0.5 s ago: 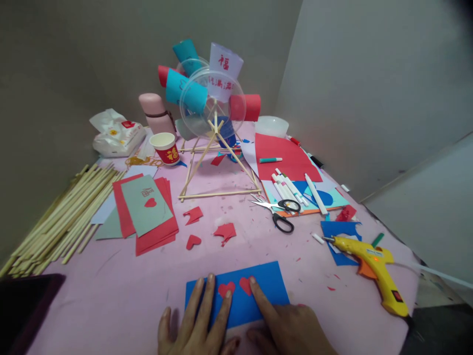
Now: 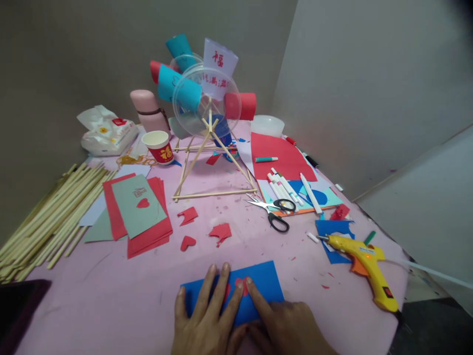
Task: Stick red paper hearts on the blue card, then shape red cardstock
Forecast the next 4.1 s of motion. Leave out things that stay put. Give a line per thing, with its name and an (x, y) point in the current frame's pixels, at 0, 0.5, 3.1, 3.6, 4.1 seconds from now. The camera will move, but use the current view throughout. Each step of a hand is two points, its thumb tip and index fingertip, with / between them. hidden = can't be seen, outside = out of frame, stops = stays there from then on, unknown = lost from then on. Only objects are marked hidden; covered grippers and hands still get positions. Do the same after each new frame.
blue card with two red hearts: (231, 295) (232, 296) (232, 307) (229, 311) (227, 314)
left hand: (226, 312)/(243, 285) (219, 315)/(226, 288) unknown
right hand: (247, 324)/(248, 281) (249, 331)/(242, 290) (230, 342)/(224, 295) (233, 339)/(228, 297) (246, 323)/(239, 299)

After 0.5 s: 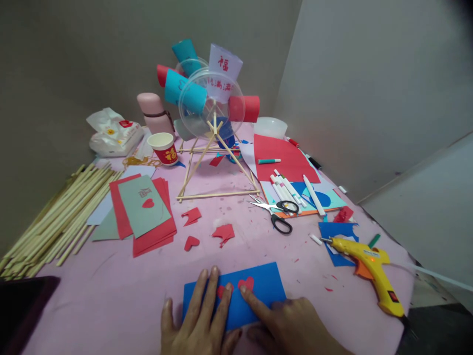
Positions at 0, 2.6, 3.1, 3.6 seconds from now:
blue card with two red hearts: (234, 296) (234, 306) (232, 309) (231, 312)
right hand: (251, 331)/(245, 290) (232, 341)/(227, 294) (237, 338)/(231, 296) (249, 322)/(242, 298)

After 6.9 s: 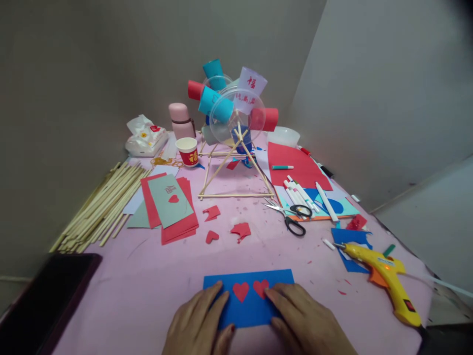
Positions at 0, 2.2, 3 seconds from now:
right hand: (276, 310)/(264, 291) (279, 290)/(271, 274) (278, 263)/(271, 267)

